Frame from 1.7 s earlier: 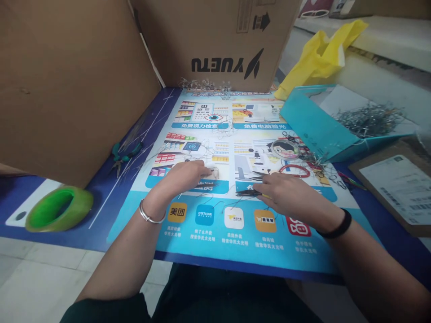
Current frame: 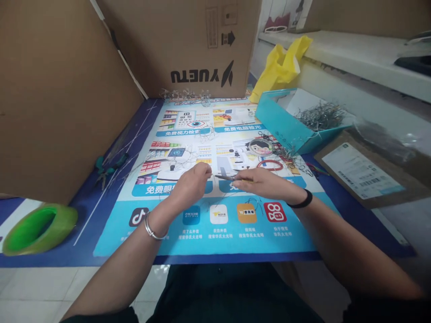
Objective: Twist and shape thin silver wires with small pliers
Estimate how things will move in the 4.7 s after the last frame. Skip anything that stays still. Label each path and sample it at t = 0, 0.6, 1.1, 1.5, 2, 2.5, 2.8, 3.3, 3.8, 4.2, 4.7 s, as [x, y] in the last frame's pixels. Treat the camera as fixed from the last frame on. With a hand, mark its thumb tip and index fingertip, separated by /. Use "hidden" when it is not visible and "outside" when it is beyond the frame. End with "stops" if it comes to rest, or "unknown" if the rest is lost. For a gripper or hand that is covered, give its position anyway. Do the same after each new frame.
small yellow-handled pliers: [233, 179] [228, 185] [227, 184] [228, 185] [228, 187] [230, 187] [230, 186] [225, 184] stops
thin silver wire: [212, 174] [209, 176] [208, 174] [208, 177] [208, 182] [208, 183] [208, 182] [205, 177] stops
left hand: [207, 174]/[209, 176] [202, 170]/[205, 172] [200, 173]/[206, 173] [201, 173]/[207, 174] [208, 174]/[207, 178] [205, 174]/[207, 180] [204, 173]/[206, 179] [200, 169]/[204, 172] stops
right hand: [234, 184]/[241, 189] [227, 190]/[234, 198] [227, 187]/[230, 197] [227, 189]/[230, 197] [226, 192]/[233, 199] [225, 191]/[235, 196] [226, 190]/[231, 188] [224, 188]/[231, 195] stops

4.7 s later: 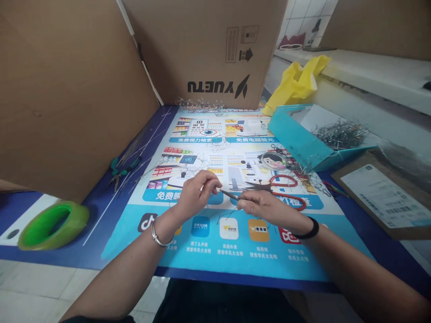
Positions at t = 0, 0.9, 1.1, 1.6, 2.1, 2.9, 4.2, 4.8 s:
left hand: [216, 179]/[219, 184] [218, 182]/[216, 185] [219, 183]/[216, 186] [216, 177]/[215, 182] [219, 180]/[215, 185] [221, 178]/[218, 183] [219, 181]/[217, 182] [195, 178]/[196, 181]
right hand: [237, 202]/[241, 212] [237, 204]/[242, 206] [238, 204]/[244, 205] [240, 197]/[249, 206] [238, 200]/[247, 207] [237, 200]/[249, 207] [240, 202]/[247, 202] [240, 204]/[245, 202]

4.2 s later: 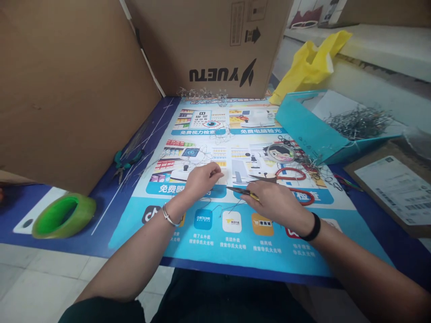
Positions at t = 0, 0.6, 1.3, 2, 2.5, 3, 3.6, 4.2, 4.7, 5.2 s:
small yellow-handled pliers: [246, 192] [244, 194] [269, 168] [264, 173] [288, 153] [303, 146] [305, 145] [342, 129] [365, 119] [362, 124]
left hand: [222, 174]/[220, 175] [197, 172]/[199, 174] [208, 188]/[208, 191] [210, 214]/[210, 210] [209, 207]/[206, 214] [267, 208]/[265, 213] [266, 214]/[265, 216] [271, 192]/[268, 196] [303, 173]/[289, 175] [304, 174]/[293, 176]
right hand: [243, 196]/[251, 196] [243, 197]/[248, 196] [268, 173]/[272, 167] [265, 176]/[269, 173] [286, 159]/[288, 157] [302, 151]/[301, 152] [301, 150]/[300, 149] [337, 134]/[330, 141] [359, 125]/[350, 135] [356, 126]/[349, 136]

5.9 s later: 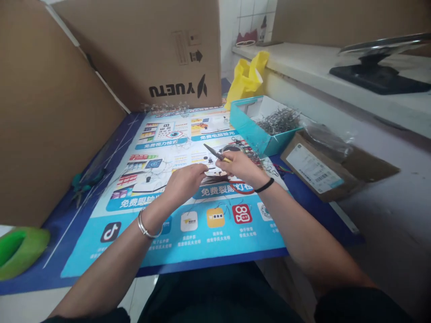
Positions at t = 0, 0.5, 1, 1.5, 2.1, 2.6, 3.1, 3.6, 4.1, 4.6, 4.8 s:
small yellow-handled pliers: [220, 156] [198, 180] [196, 179] [195, 179] [200, 174] [199, 174] [198, 173] [197, 173] [197, 173] [199, 172] [202, 170]
thin silver wire: [211, 169] [193, 188] [189, 188] [187, 189] [190, 188] [190, 187] [189, 187] [188, 187] [186, 187] [189, 186] [189, 185]
left hand: [203, 174]/[207, 172] [189, 191]/[193, 192] [184, 191]/[189, 191] [185, 195]/[184, 197] [190, 191]/[187, 193] [189, 189]/[186, 192] [189, 188]/[186, 191] [189, 189]/[187, 192] [190, 189]/[190, 187] [187, 184]/[191, 188] [183, 180]/[185, 186]
right hand: [216, 163]/[221, 168] [194, 193]/[199, 193] [191, 191]/[199, 192] [190, 192]/[196, 191] [193, 187]/[196, 184] [192, 188]/[196, 184] [191, 188]/[195, 184] [189, 188]/[195, 185] [189, 187]/[195, 184] [191, 185]/[196, 182] [193, 182]/[198, 180]

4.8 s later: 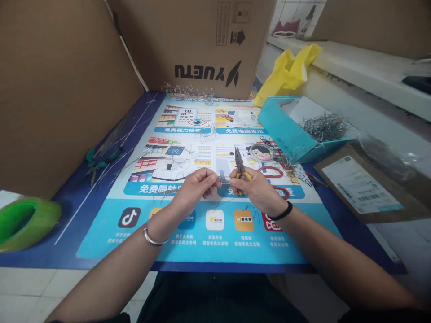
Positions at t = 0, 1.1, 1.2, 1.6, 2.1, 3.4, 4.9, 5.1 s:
small yellow-handled pliers: [240, 168] [237, 172] [237, 172] [235, 172] [242, 172] [238, 177] [227, 188] [225, 190]
thin silver wire: [224, 181] [218, 186] [217, 186] [222, 187] [224, 183] [223, 188] [212, 171] [211, 169]
left hand: [220, 175]/[218, 182] [224, 184]/[222, 183] [223, 183]/[222, 183] [224, 184]/[224, 185] [218, 176]/[226, 182] [223, 181]/[221, 188] [204, 165]/[208, 168] [202, 165]/[206, 166]
right hand: [230, 180]/[233, 177] [229, 185]/[229, 181] [230, 188]/[228, 182] [226, 189]/[228, 184] [232, 186]/[234, 184] [225, 186]/[228, 186] [229, 186]/[224, 201] [228, 187]/[222, 204]

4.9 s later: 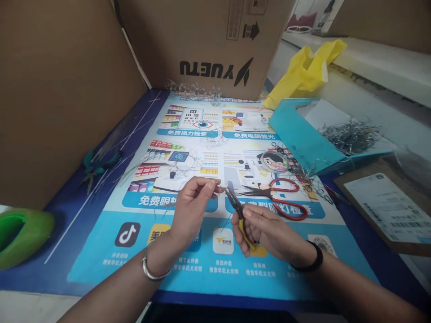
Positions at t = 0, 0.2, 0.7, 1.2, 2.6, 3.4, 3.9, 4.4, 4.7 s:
left hand: [214, 182]/[217, 184] [212, 181]/[215, 182] [214, 185]/[217, 185] [216, 185]/[223, 185] [217, 185]/[221, 188] [215, 191]/[221, 186] [217, 194]/[224, 186] stops
right hand: [242, 208]/[235, 225] [241, 210]/[233, 228] [242, 208]/[236, 228] [241, 209]/[238, 226] [240, 212]/[245, 224] [239, 214]/[237, 226] stops

